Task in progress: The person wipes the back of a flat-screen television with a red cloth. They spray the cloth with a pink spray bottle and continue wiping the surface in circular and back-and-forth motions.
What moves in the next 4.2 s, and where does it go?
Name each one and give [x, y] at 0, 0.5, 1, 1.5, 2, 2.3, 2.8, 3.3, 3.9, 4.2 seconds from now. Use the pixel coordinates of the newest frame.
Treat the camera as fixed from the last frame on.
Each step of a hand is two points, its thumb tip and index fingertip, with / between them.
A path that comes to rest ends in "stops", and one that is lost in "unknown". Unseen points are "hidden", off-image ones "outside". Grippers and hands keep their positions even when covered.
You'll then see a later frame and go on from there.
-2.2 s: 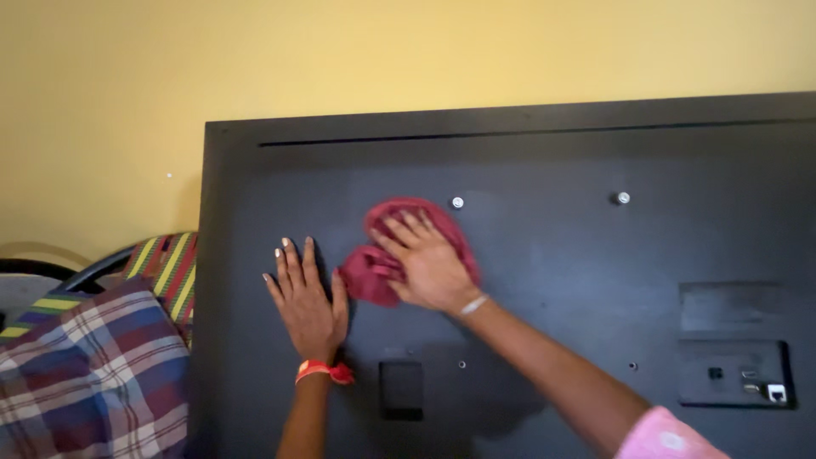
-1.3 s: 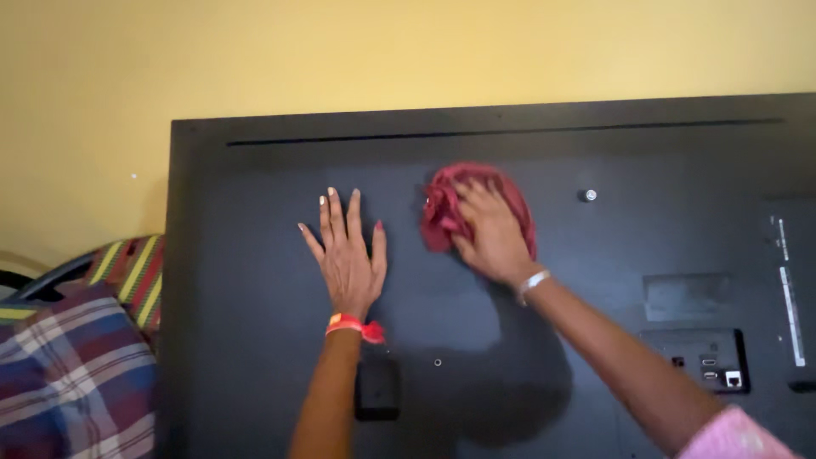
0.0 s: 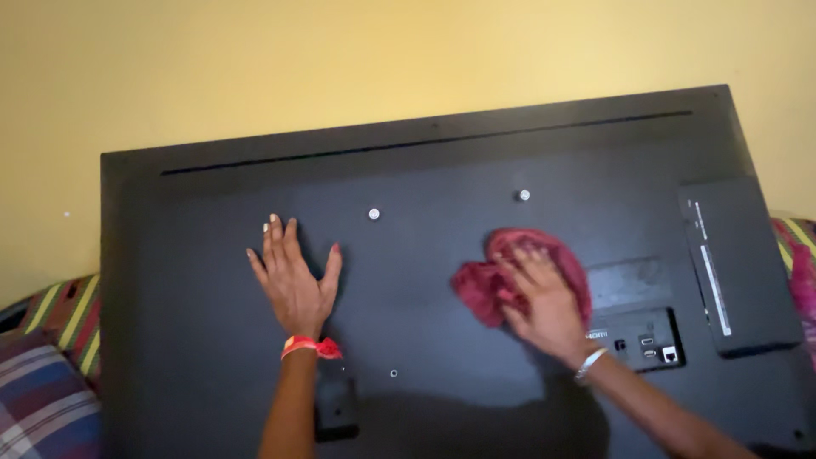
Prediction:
red cloth: [525, 278] [500, 170] [564, 260] [530, 278] [362, 328] [490, 298] [483, 290] [447, 305] [540, 256] [488, 312]
left hand: [336, 247]/[292, 223] [335, 250]/[292, 225] [343, 281]/[301, 247] [331, 292]/[298, 256] [296, 287]/[286, 259] [309, 284]/[292, 260] [337, 291]/[297, 257] [345, 292]/[300, 255] [374, 276]/[321, 244] [474, 252]/[455, 215]
right hand: [504, 304]/[501, 254] [467, 158]/[521, 132] [552, 283]/[536, 244] [500, 320]/[491, 275] [338, 375]/[311, 340] [471, 336]/[454, 307] [460, 341]/[446, 288] [432, 349]/[412, 313] [506, 268]/[513, 235] [435, 365]/[423, 322]

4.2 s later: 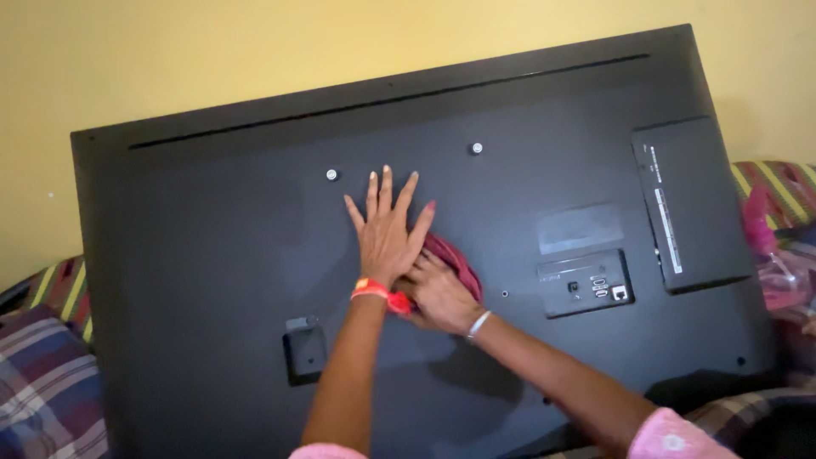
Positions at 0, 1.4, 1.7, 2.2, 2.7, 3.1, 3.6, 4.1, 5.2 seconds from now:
red cloth: [446, 265] [513, 248] [595, 147] [582, 219] [593, 218] [627, 158] [660, 247] [662, 177] [678, 174]
left hand: [430, 208]/[411, 174] [418, 229]/[395, 187] [420, 233]/[396, 193] [420, 230]/[396, 192] [527, 214]/[518, 173] [525, 212]/[518, 171] [526, 215]/[516, 175] stops
right hand: [397, 316]/[384, 277] [501, 289]/[481, 246] [556, 156]/[568, 122] [547, 232]/[562, 198] [564, 228]/[577, 195] [598, 161]/[615, 135] [641, 248]/[656, 209] [641, 178]/[667, 146] [645, 171]/[665, 146]

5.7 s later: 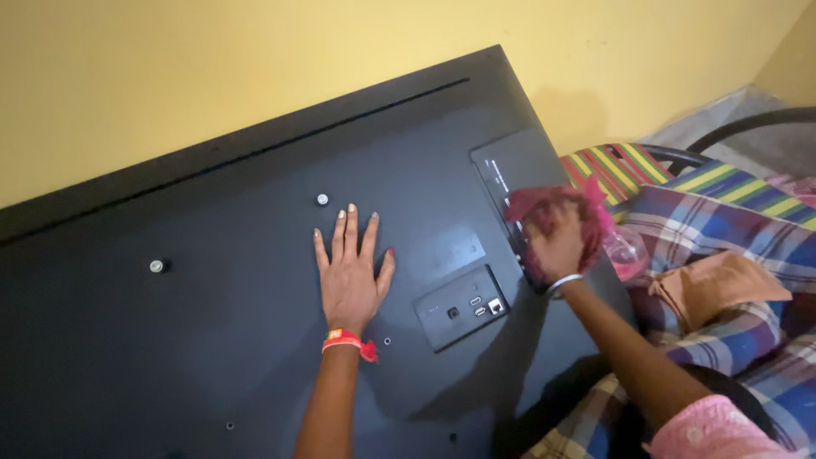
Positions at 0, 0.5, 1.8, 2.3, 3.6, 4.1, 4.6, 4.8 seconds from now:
red cloth: [556, 229] [535, 195] [564, 229] [512, 176] [414, 126] [405, 325] [413, 211] [378, 303]
left hand: [390, 251]/[371, 214] [392, 262]/[372, 223] [401, 261]/[380, 223] [401, 260]/[379, 223] [261, 242]/[215, 213] [270, 263]/[226, 232] [289, 310]/[251, 278] [283, 312]/[253, 281]
right hand: [527, 225]/[549, 201] [498, 202]/[514, 162] [546, 254]/[552, 203] [507, 188]/[514, 168] [389, 142]/[393, 109] [404, 371]/[368, 332] [391, 233]/[384, 192] [375, 340]/[344, 302]

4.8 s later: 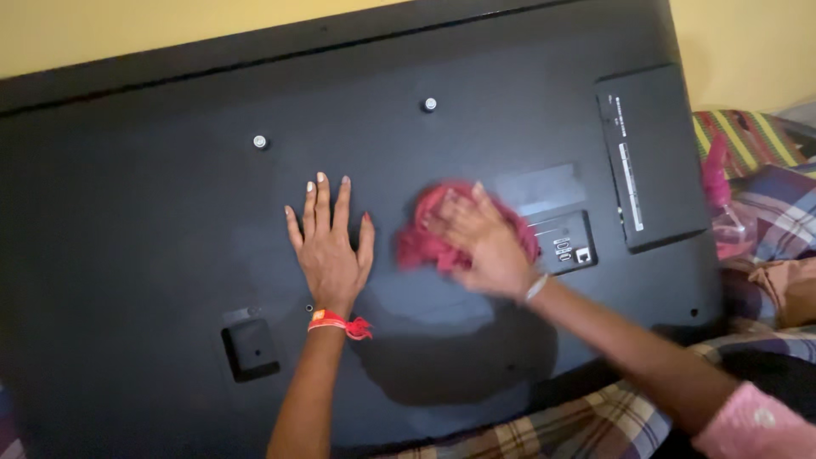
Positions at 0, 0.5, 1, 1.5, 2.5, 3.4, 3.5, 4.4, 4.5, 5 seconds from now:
red cloth: [462, 229] [464, 166] [403, 298] [385, 213] [438, 357] [503, 288] [502, 242] [579, 295] [534, 304] [546, 264]
left hand: [368, 218]/[344, 181] [337, 236]/[307, 204] [308, 223]/[267, 195] [306, 223]/[269, 196] [300, 232]/[273, 207] [413, 209]/[391, 174] [438, 206]/[418, 169] [445, 211]/[425, 173] stops
right hand: [449, 266]/[428, 222] [436, 192]/[436, 144] [405, 334]/[360, 303] [369, 259]/[346, 211] [460, 403]/[406, 386] [498, 308]/[462, 291] [501, 271]/[468, 242] [553, 319]/[545, 274] [516, 331]/[509, 287] [530, 301]/[515, 257]

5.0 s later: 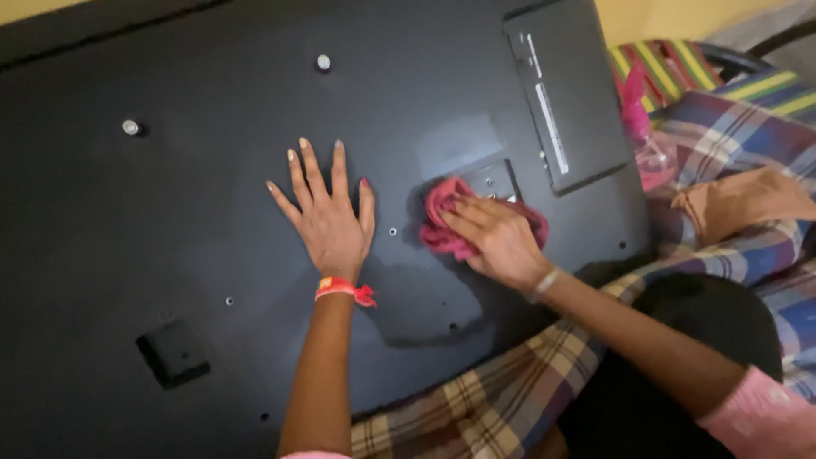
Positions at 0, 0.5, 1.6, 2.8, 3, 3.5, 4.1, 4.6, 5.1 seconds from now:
red cloth: [477, 221] [520, 195] [482, 229] [448, 107] [395, 96] [385, 247] [273, 162] [282, 336] [258, 264]
left hand: [363, 179]/[336, 142] [363, 181]/[335, 143] [361, 183]/[333, 144] [345, 183]/[323, 147] [325, 190]/[293, 148] [305, 212]/[283, 167] [109, 273]/[49, 241] stops
right hand: [466, 260]/[445, 217] [500, 219]/[484, 187] [462, 253]/[443, 237] [447, 123]/[452, 72] [368, 114]/[375, 51] [382, 286]/[354, 244] [258, 206]/[234, 154] [308, 375]/[251, 360] [261, 296]/[213, 270]

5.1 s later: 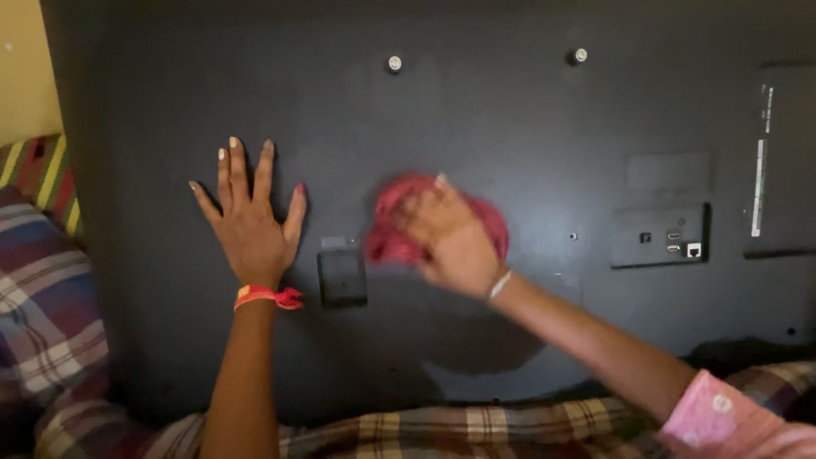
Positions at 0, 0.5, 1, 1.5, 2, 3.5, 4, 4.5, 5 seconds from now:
red cloth: [431, 224] [507, 141] [387, 254] [385, 281] [371, 280] [386, 332] [371, 267] [370, 359] [462, 195]
left hand: [301, 186]/[266, 145] [301, 188]/[263, 149] [295, 188]/[252, 153] [291, 194]/[247, 158] [290, 192]/[245, 157] [279, 195]/[247, 161] [279, 196]/[246, 161] [275, 200]/[248, 163] [286, 211]/[251, 172]
right hand: [418, 255]/[395, 216] [485, 171]/[480, 140] [374, 291]/[352, 253] [373, 326]/[352, 291] [339, 306]/[329, 274] [378, 371]/[341, 337] [355, 305]/[333, 260] [355, 393]/[332, 373] [433, 222]/[420, 181]

